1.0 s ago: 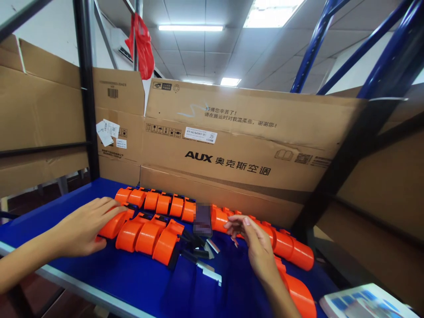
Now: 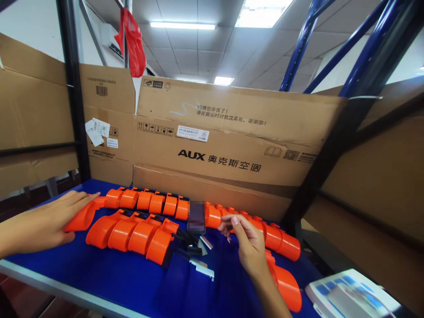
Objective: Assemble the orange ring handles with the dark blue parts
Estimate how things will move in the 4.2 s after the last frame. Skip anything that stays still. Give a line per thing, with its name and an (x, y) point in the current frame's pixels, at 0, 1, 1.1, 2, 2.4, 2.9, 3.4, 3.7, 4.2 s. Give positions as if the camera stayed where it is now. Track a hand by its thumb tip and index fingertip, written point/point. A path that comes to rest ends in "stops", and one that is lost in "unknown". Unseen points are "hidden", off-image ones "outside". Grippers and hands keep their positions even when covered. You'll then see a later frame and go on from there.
orange ring handle: (82, 216) (212, 256) (204, 254) (199, 265) (205, 263) (202, 265) stops
left hand: (78, 220)/(101, 198) (213, 221)/(214, 212) (211, 218)/(211, 213) (199, 221)/(197, 216) (198, 220)/(197, 217) stops
right hand: (233, 217)/(223, 219) (225, 213)/(217, 208) (225, 213)/(215, 213) (210, 238)/(210, 237) (217, 222)/(219, 225) (216, 220)/(211, 224) (215, 220)/(214, 223) (222, 216)/(221, 220) (219, 218)/(215, 222)

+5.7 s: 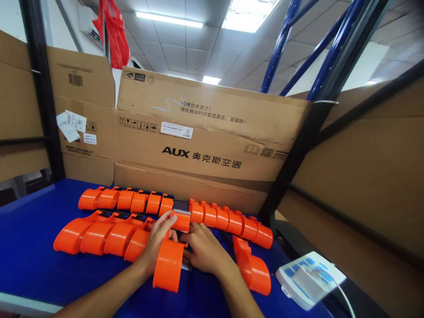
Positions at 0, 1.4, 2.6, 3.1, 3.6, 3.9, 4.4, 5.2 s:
orange ring handle: (170, 261) (181, 267) (174, 261) (174, 261) (175, 262) (175, 262) (177, 264) (177, 265)
dark blue plastic part: hidden hidden hidden hidden hidden hidden (198, 217) (192, 225)
left hand: (175, 216)/(175, 218) (186, 223)/(183, 213) (181, 223)/(180, 218) (182, 223)/(181, 217) stops
right hand: (182, 249)/(180, 245) (196, 221)/(192, 216) (198, 231)/(199, 232) (197, 232)/(197, 230) (194, 236)/(194, 225) (195, 241)/(195, 236) (197, 218)/(194, 221) (192, 226)/(196, 232)

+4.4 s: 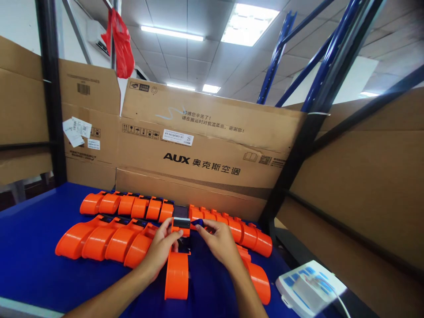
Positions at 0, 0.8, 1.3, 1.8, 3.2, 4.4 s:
orange ring handle: (177, 270) (177, 271) (178, 270) (180, 286) (175, 278) hidden
black roller: (182, 224) (182, 225) (181, 224) (187, 231) hidden hidden
dark blue plastic part: (197, 223) (192, 231) (189, 231) (197, 238) (184, 229) hidden
left hand: (184, 228)/(182, 220) (184, 229)/(183, 221) (184, 227)/(182, 220) (194, 244)/(191, 220) (184, 229)/(188, 224) unknown
right hand: (197, 224)/(193, 227) (192, 232)/(196, 238) (189, 233)/(194, 239) (199, 226)/(190, 218) (200, 258)/(197, 258) (195, 228)/(191, 214)

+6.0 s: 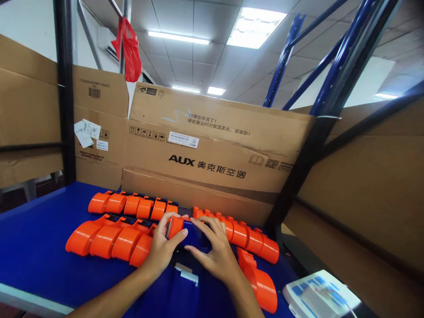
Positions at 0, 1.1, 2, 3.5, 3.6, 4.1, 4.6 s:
orange ring handle: (177, 229) (193, 242) (178, 232) (147, 234) (141, 238) (126, 263) (127, 257)
orange ring handle: (142, 249) (142, 249) (142, 249) (121, 212) (127, 213) (146, 227) (166, 238)
dark blue plastic part: (193, 235) (197, 212) hidden hidden hidden hidden hidden
left hand: (186, 229)/(179, 215) (193, 260)/(195, 225) (175, 260)/(182, 208) (118, 228)/(131, 195) (124, 231)/(138, 197) (142, 244)/(159, 209) (161, 257)/(179, 223)

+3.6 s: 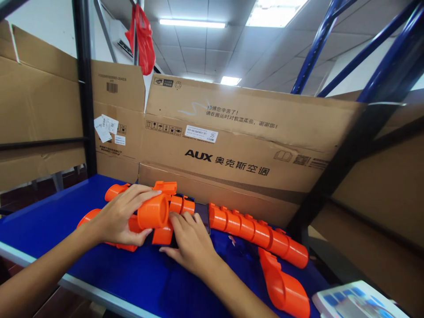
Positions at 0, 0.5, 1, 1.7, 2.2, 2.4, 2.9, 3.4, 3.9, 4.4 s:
orange ring handle: (163, 233) (150, 257) (149, 250) (149, 242) stops
orange ring handle: (154, 210) (175, 226) (197, 240) (222, 252) (204, 251) (203, 251) (203, 252) stops
left hand: (146, 226)/(160, 193) (164, 239)/(181, 206) (183, 253)/(202, 222) (214, 218)/(212, 210) (200, 216)/(196, 210) stops
right hand: (162, 250)/(165, 218) (161, 267)/(161, 229) (213, 208)/(209, 209) (223, 210)/(216, 210) (210, 260)/(210, 255) (206, 270)/(205, 260) (216, 241)/(217, 243) (214, 239)/(208, 240) (212, 247)/(211, 249) (210, 244)/(215, 248)

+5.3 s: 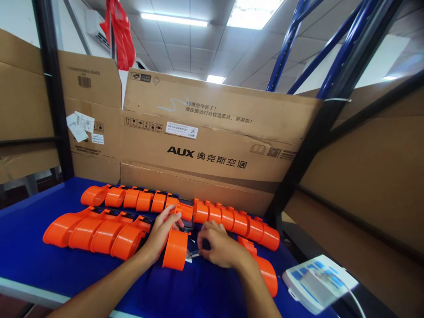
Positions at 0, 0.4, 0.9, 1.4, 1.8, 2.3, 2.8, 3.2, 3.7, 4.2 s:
orange ring handle: (176, 246) (177, 246) (178, 248) (177, 247) (177, 248) (182, 248) (183, 252) (173, 247) (174, 249) (183, 254)
small metal blade: (193, 254) (201, 213) (204, 211) (202, 208) (203, 206) (201, 206) (192, 209) (185, 204) (186, 206) (188, 208)
left hand: (180, 212)/(177, 205) (180, 211)/(178, 205) (181, 212)/(180, 205) (181, 212)/(180, 206) (180, 211)/(179, 206) (182, 210)/(185, 215) (186, 216)/(190, 213) (178, 209)/(180, 215) (179, 210)/(180, 213) (183, 214)/(184, 212)
right hand: (202, 249)/(201, 248) (203, 213)/(202, 216) (205, 208)/(211, 199) (206, 209)/(207, 200) (207, 207)/(207, 204) (204, 208)/(203, 208) (199, 216)/(195, 220) (199, 220)/(195, 215) (187, 235)/(189, 234) (204, 220)/(204, 219)

